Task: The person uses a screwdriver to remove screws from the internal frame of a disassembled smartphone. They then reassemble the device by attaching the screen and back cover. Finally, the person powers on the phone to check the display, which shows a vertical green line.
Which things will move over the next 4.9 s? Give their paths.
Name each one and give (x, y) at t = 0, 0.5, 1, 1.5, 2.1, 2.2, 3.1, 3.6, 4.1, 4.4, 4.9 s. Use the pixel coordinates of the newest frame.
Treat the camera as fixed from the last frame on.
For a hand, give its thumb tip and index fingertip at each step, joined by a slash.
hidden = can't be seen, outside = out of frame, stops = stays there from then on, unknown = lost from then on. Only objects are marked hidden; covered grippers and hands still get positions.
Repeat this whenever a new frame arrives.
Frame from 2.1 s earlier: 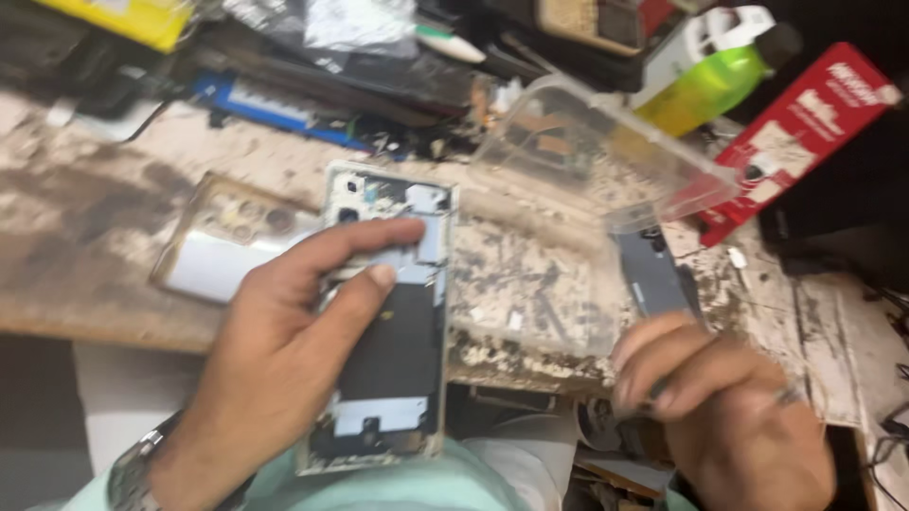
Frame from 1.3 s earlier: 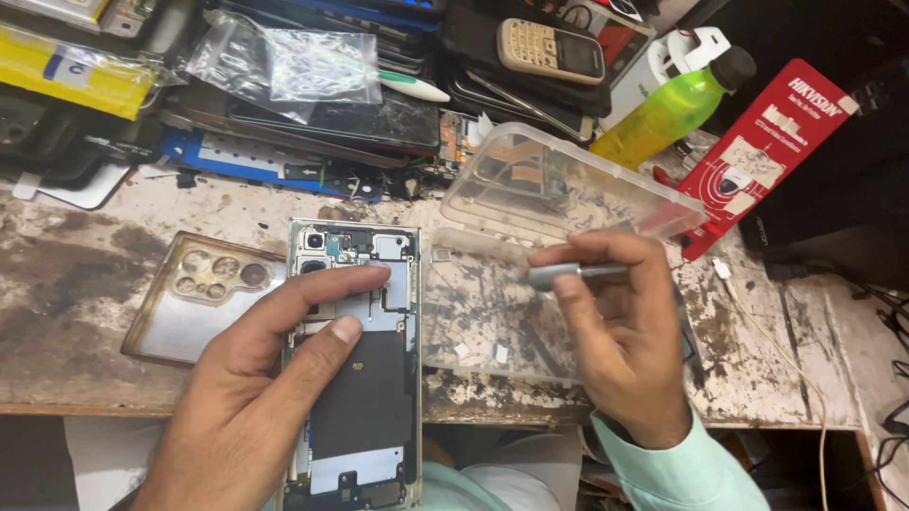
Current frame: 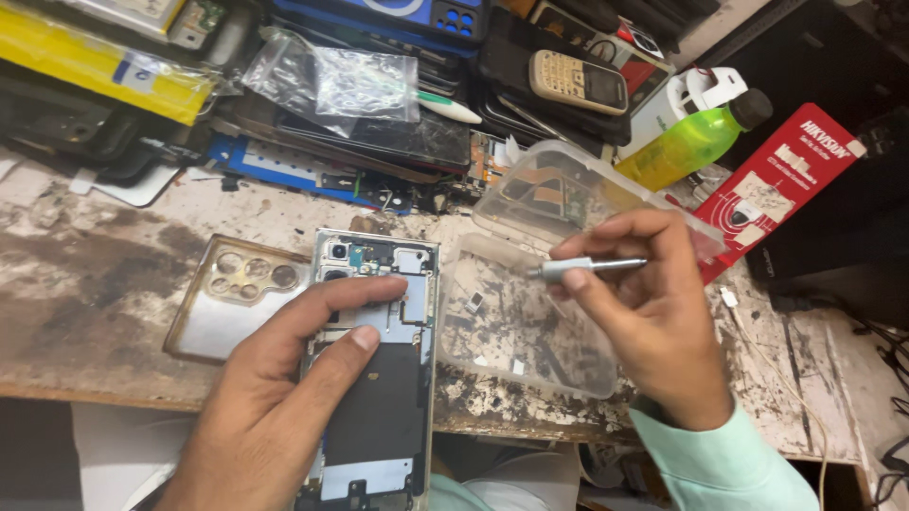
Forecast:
opened smartphone with exposed internals: (372, 379) outside outside outside outside outside outside outside outside outside outside
silver precision screwdriver: (571, 267) (451, 400) outside outside outside outside outside hidden outside outside outside
left hand: (368, 344)/(393, 303) outside/(236, 459) outside outside outside outside outside outside outside outside outside
right hand: (580, 272)/(605, 236) (437, 405)/(464, 364) outside outside outside outside unknown

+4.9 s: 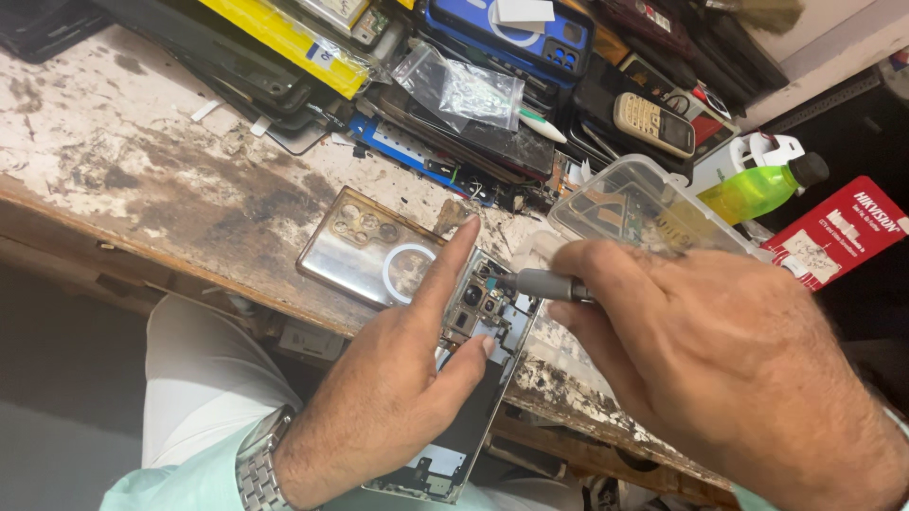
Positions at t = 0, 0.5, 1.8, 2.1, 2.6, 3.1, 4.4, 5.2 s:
opened smartphone with exposed internals: (462, 378) (483, 369) (558, 331) (553, 331) (599, 313) (586, 266) (564, 319) (553, 312)
silver precision screwdriver: (543, 284) (564, 276) (628, 239) (642, 232) (733, 209) (707, 222) (673, 288) (673, 286)
left hand: (481, 349)/(457, 213) (512, 337)/(480, 205) (580, 300)/(550, 189) (575, 302)/(544, 199) (603, 287)/(587, 190) (589, 237)/(582, 163) (589, 280)/(595, 278) (575, 278)/(583, 277)
right hand: (568, 319)/(600, 284) (586, 314)/(580, 268) (631, 265)/(642, 229) (634, 261)/(648, 223) (725, 218)/(738, 197) (694, 228)/(698, 214) (674, 300)/(690, 275) (671, 303)/(694, 281)

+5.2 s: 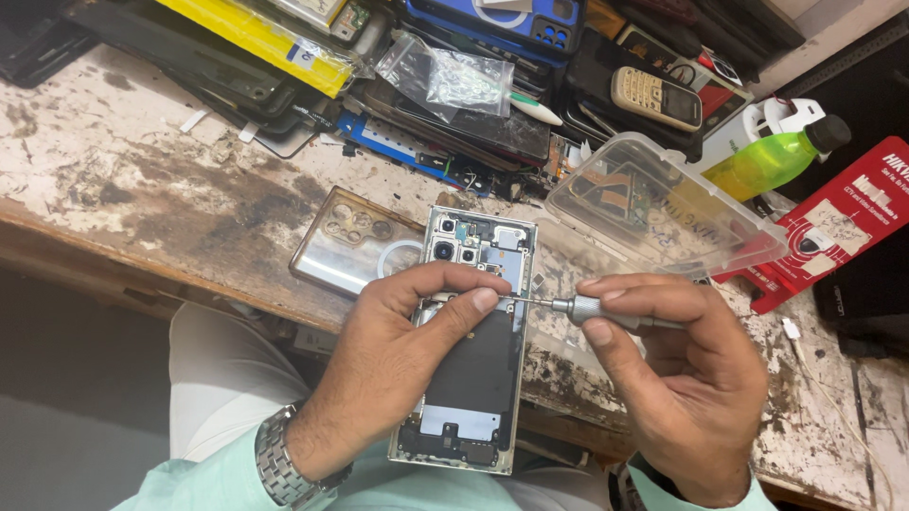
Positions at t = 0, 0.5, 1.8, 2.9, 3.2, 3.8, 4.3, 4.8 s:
opened smartphone with exposed internals: (466, 341) (431, 340) (411, 356) (408, 382) (402, 379) (417, 367) (424, 356) (438, 357)
silver precision screwdriver: (594, 308) (560, 335) (511, 352) (512, 376) (507, 361) (503, 352) (489, 341) (515, 340)
left hand: (487, 301)/(503, 298) (453, 313)/(467, 306) (435, 331)/(448, 324) (434, 354)/(445, 345) (429, 353)/(440, 342) (443, 339)/(455, 330) (450, 327)/(459, 318) (460, 331)/(474, 331)
right hand: (594, 327)/(616, 302) (563, 356)/(578, 331) (522, 377)/(525, 358) (531, 411)/(536, 357) (512, 411)/(522, 347) (515, 387)/(483, 315) (539, 377)/(497, 316) (545, 378)/(534, 330)

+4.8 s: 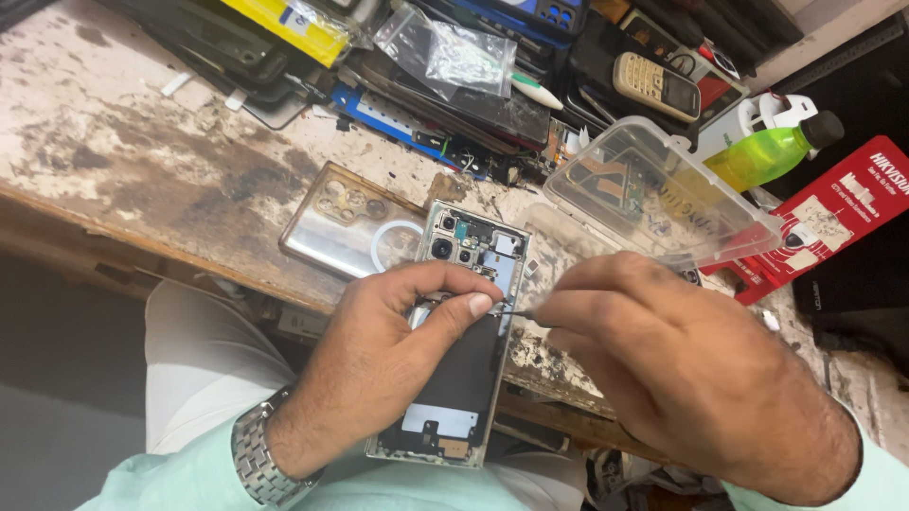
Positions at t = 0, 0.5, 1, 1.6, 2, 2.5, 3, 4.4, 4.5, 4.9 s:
opened smartphone with exposed internals: (450, 335) (473, 322) (468, 329) (463, 331) (461, 342) (458, 344) (461, 342) (516, 322) (532, 323) (620, 336)
silver precision screwdriver: (540, 317) (612, 292) (594, 299) (592, 302) (594, 314) (594, 317) (592, 312) (715, 264) (727, 263) (740, 256)
left hand: (476, 307)/(488, 309) (497, 278)/(515, 278) (493, 282)/(515, 287) (486, 285)/(508, 288) (485, 293)/(507, 296) (483, 291)/(506, 298) (484, 293)/(506, 296) (541, 281)/(547, 283) (558, 284)/(562, 285) (639, 320)/(642, 316)
right hand: (571, 358)/(563, 305) (617, 321)/(647, 297) (595, 324)/(622, 301) (591, 325)/(623, 303) (589, 334)/(627, 315) (589, 338)/(627, 322) (585, 335)/(625, 318) (745, 274)/(743, 265) (753, 279)/(756, 266) (714, 277)/(736, 240)

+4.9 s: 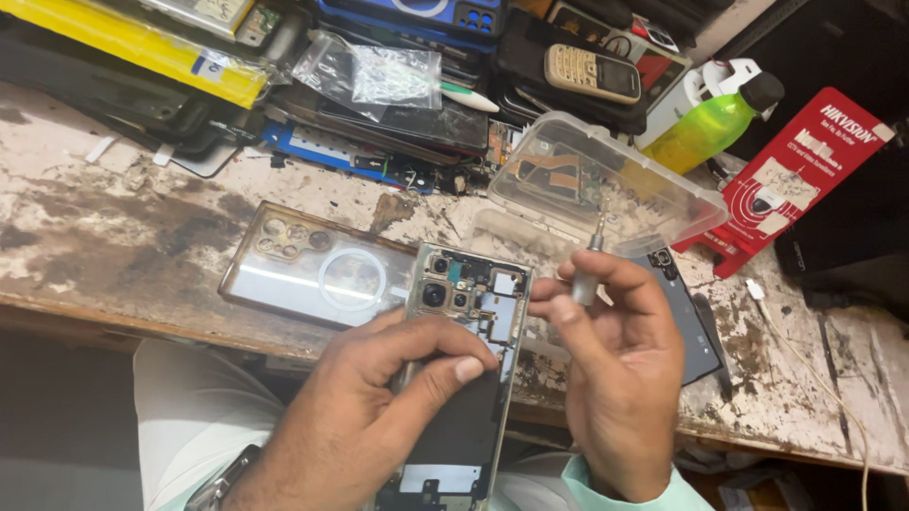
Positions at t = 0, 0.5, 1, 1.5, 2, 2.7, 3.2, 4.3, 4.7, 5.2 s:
opened smartphone with exposed internals: (454, 390) (438, 394) (430, 403) (421, 407) (366, 379) (411, 366) (396, 370) (379, 389) (385, 386) (370, 379)
silver precision screwdriver: (587, 278) (541, 277) (533, 294) (533, 303) (592, 303) (568, 310) (533, 316) (492, 316) (487, 310) (455, 306)
left hand: (470, 371)/(482, 362) (455, 376)/(469, 365) (446, 369)/(456, 358) (438, 373)/(451, 363) (387, 337)/(402, 329) (434, 327)/(443, 322) (418, 332)/(428, 327) (402, 350)/(413, 343) (407, 347)/(420, 338) (391, 341)/(407, 331)
right hand: (564, 304)/(583, 261) (488, 316)/(532, 255) (481, 339)/(528, 276) (497, 346)/(531, 287) (555, 335)/(590, 273) (554, 321)/(622, 291) (518, 333)/(570, 294) (503, 337)/(488, 284) (501, 343)/(480, 295) (482, 332)/(471, 279)

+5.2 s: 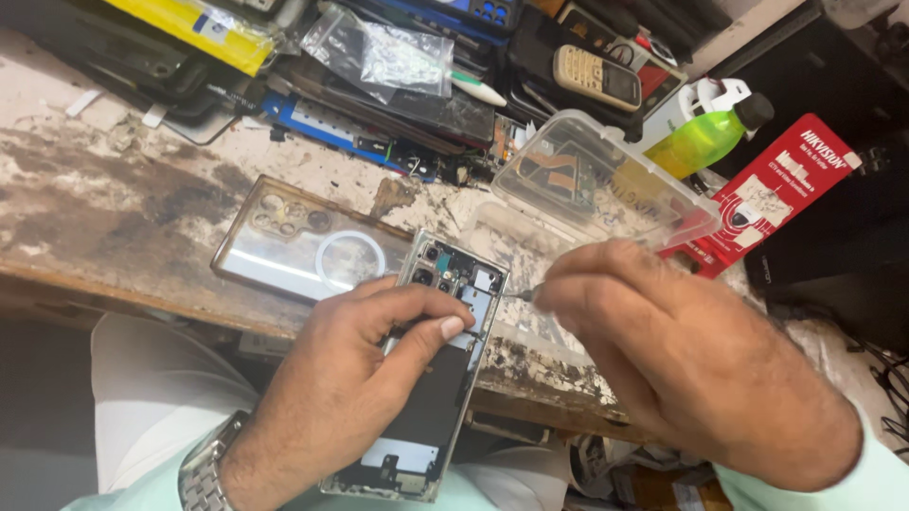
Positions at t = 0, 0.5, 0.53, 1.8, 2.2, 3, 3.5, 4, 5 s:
opened smartphone with exposed internals: (423, 366) (421, 379) (422, 379) (429, 369) (423, 374) (440, 392) (446, 404) (456, 381) (485, 358)
silver precision screwdriver: (537, 295) (530, 307) (531, 307) (535, 309) (525, 316) (536, 332) (538, 338) (600, 328) (591, 333)
left hand: (450, 328)/(459, 320) (451, 340)/(462, 334) (452, 342)/(462, 335) (442, 389)/(450, 375) (420, 402)/(436, 380) (453, 402)/(462, 394) (454, 395)/(464, 406) (464, 355)/(478, 363) (481, 310)/(506, 328)
right hand: (560, 323)/(559, 269) (533, 329)/(540, 281) (535, 327)/(542, 278) (482, 310)/(483, 259) (478, 318)/(484, 278) (483, 326)/(488, 291) (493, 329)/(491, 291) (618, 255)/(589, 241) (586, 337)/(646, 314)

